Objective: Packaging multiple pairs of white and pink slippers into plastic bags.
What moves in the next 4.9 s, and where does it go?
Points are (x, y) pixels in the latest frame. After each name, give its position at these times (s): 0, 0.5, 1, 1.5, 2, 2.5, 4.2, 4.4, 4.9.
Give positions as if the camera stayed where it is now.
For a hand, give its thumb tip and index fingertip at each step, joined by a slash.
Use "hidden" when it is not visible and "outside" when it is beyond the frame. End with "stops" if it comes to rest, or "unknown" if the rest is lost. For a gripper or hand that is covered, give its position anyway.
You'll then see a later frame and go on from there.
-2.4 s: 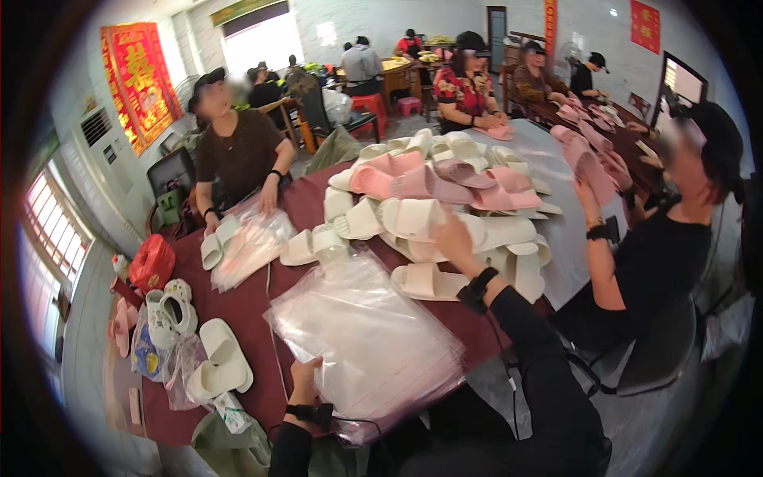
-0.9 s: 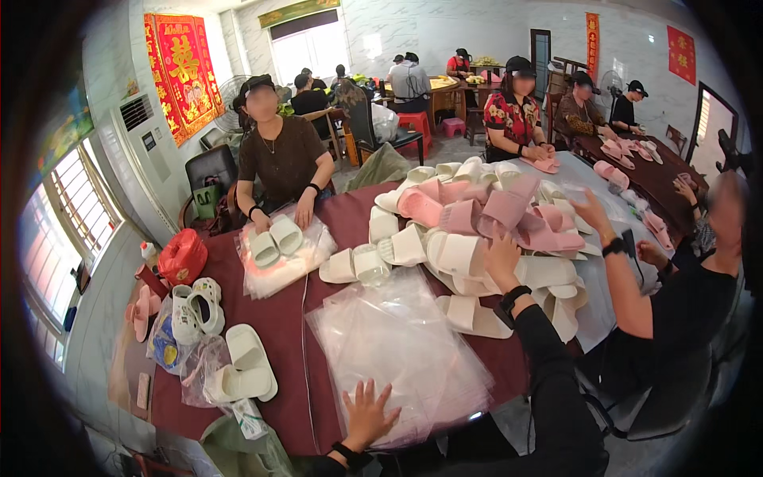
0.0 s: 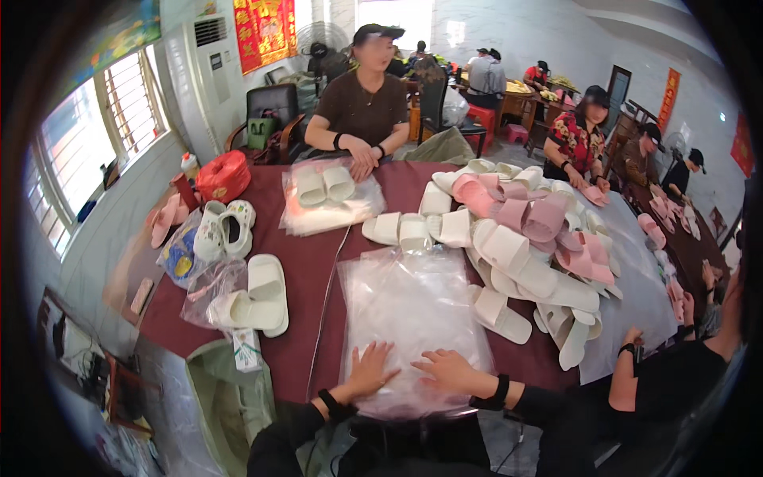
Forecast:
left hand: (400, 371)/(395, 347) (394, 387)/(401, 366) (397, 390)/(405, 366) (398, 389)/(408, 365) (390, 390)/(400, 367) (390, 450)/(392, 438) (456, 464)/(462, 462) (438, 475)/(442, 476) (405, 452)/(403, 443)
right hand: (422, 378)/(416, 362) (550, 261)/(569, 248) (560, 271)/(576, 259) (562, 271)/(582, 259) (475, 319)/(475, 302) (421, 412)/(415, 390) (433, 402)/(435, 380) stops

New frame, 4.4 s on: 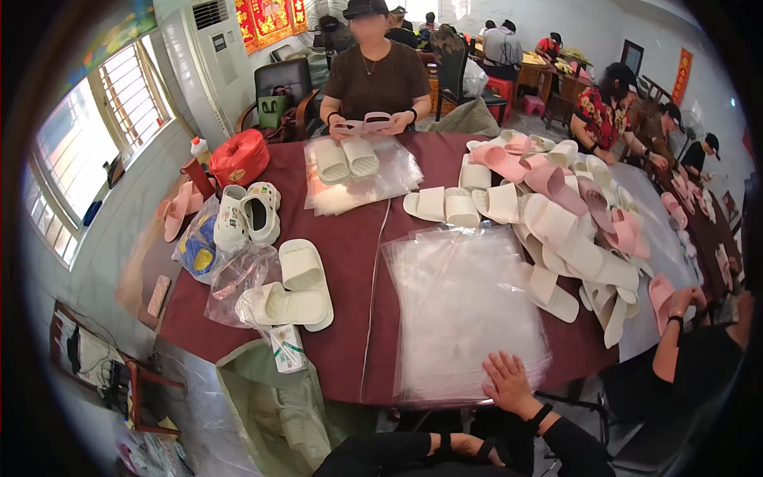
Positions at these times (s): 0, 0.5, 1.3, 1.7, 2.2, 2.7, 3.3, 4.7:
white slide slipper: (284, 306) (284, 306) (284, 306) (284, 306) (284, 306) (284, 306) (274, 306) (290, 281)
white slide slipper: (305, 275) (305, 275) (305, 275) (305, 275) (305, 275) (305, 275) (305, 275) (320, 258)
left hand: (488, 460)/(490, 461) (458, 440)/(453, 431) (386, 465)/(382, 468) outside outside (327, 454)/(335, 452) (316, 309)/(309, 313) (310, 271)/(315, 271)

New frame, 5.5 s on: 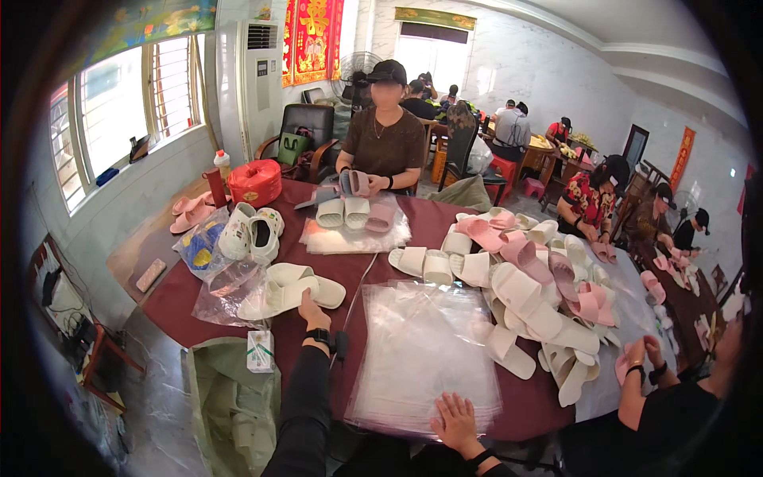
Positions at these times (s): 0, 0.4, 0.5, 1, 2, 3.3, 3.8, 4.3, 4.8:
white slide slipper: (279, 298) (280, 294) (286, 292) (324, 250) (438, 379) (442, 375) (438, 356) (411, 379) (409, 377)
white slide slipper: (309, 285) (311, 280) (319, 277) (312, 271) (451, 326) (451, 326) (451, 326) (451, 326) (440, 350)
clear plastic bag: (231, 296) (231, 296) (231, 296) (231, 296) (134, 350) (422, 338) (358, 321) stops
left hand: (307, 289)/(309, 289) (311, 280)/(310, 281) (313, 281)/(313, 283) (370, 249)/(377, 249) (152, 342)/(151, 341) (400, 399)/(399, 384) (369, 381)/(372, 372) (392, 391)/(374, 371) (391, 390)/(387, 368)
right hand: (432, 420)/(439, 401) (433, 420)/(439, 400) (434, 421)/(440, 401) (434, 419)/(440, 399) (428, 423)/(435, 403) (439, 383)/(445, 379) (427, 385)/(429, 360) (413, 393)/(423, 370) (425, 362)/(430, 360)

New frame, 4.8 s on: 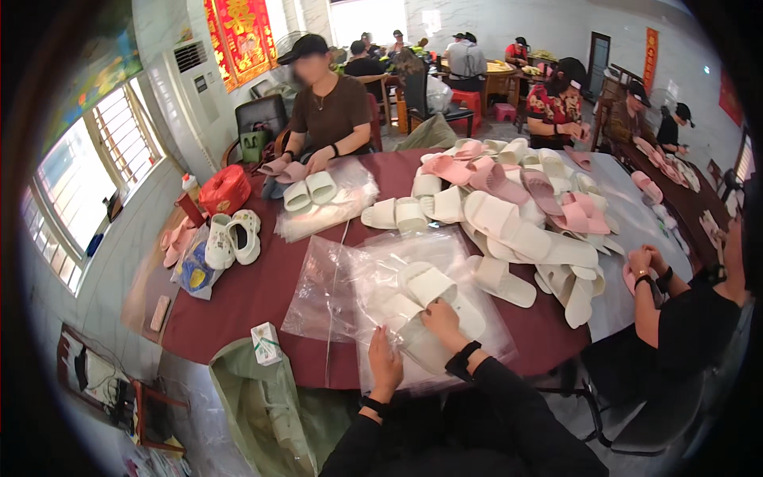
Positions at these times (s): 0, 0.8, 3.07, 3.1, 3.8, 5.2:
white slide slipper: (411, 332) (494, 386) (519, 298) (518, 310) (450, 402) (492, 366)
white slide slipper: (441, 297) (497, 327) (535, 282) (529, 290) (444, 356) (485, 320)
clear plastic bag: (334, 290) (389, 292) (396, 291) (395, 287) (412, 285) (408, 293)
left hand: (395, 349)/(384, 328) (404, 336)/(414, 322) (393, 333)/(398, 324) (391, 333)/(397, 323) (394, 309)/(408, 295) (384, 325)/(392, 308)
right hand: (423, 313)/(428, 309) (515, 361)/(510, 351) (536, 288)/(529, 277) (534, 296)/(526, 285) (468, 378)/(461, 368) (502, 347)/(503, 336)

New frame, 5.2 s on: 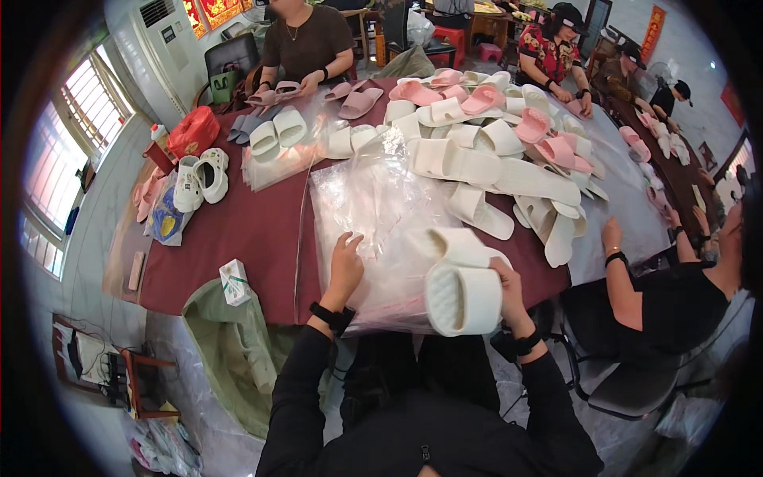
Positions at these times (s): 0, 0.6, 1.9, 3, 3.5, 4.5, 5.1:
white slide slipper: (466, 301) (418, 300) (442, 277) (430, 274) (455, 260) (427, 289) (437, 269)
white slide slipper: (459, 250) (430, 247) (461, 239) (459, 236) (480, 232) (454, 253) (467, 250)
clear plastic bag: (376, 218) (381, 213) (358, 217) (365, 224) (374, 222) (398, 217) (405, 209)
left hand: (353, 255)/(361, 236) (365, 263)/(360, 231) (356, 272)/(358, 264) (352, 280)/(344, 265) (360, 277)/(361, 265) (371, 264)/(373, 242) (401, 284)/(410, 260)
right hand: (477, 280)/(478, 268) (446, 279)/(438, 267) (367, 269)/(374, 250) (450, 263)/(453, 250) (475, 248)/(478, 241) (438, 274)/(441, 259) (454, 262)/(459, 252)

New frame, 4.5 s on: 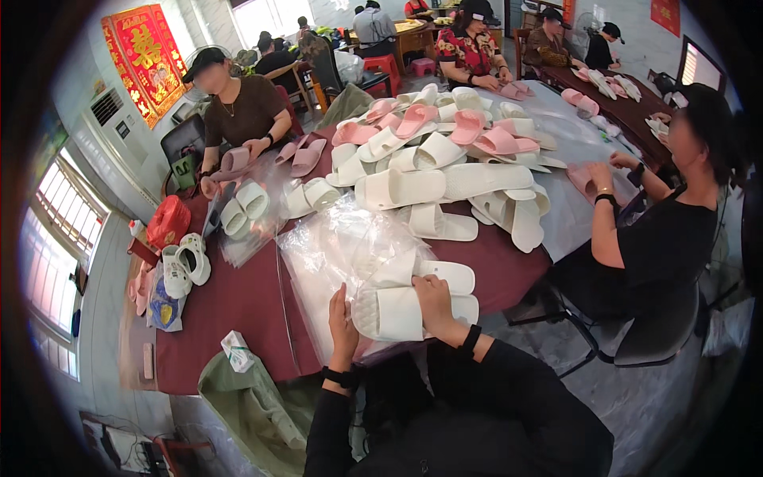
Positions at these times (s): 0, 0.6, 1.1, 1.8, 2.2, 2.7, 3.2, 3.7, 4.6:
white slide slipper: (408, 314) (413, 292) (398, 280) (372, 310) (360, 294) (350, 285) (367, 287) (362, 286) (352, 290)
white slide slipper: (420, 273) (433, 267) (412, 256) (404, 288) (396, 283) (386, 289) (405, 289) (401, 291) (387, 291)
clear plastic bag: (361, 256) (365, 246) (374, 253) (359, 272) (363, 268) (364, 269) (375, 265) (375, 272) (366, 275)
left hand: (350, 306)/(345, 285) (383, 316)/(382, 292) (396, 319)/(390, 296) (353, 312)/(338, 303) (344, 306)/(345, 303) (356, 312)/(370, 304) (365, 309)/(376, 304) (371, 318)/(376, 305) (365, 314)/(380, 306)
right hand: (413, 297)/(412, 282) (426, 282)/(427, 270) (416, 281)/(420, 272) (411, 308)/(414, 287) (413, 285)/(418, 265) (407, 269)/(406, 269) (427, 294)/(427, 273) (426, 294)/(428, 278) (425, 282)/(420, 285)

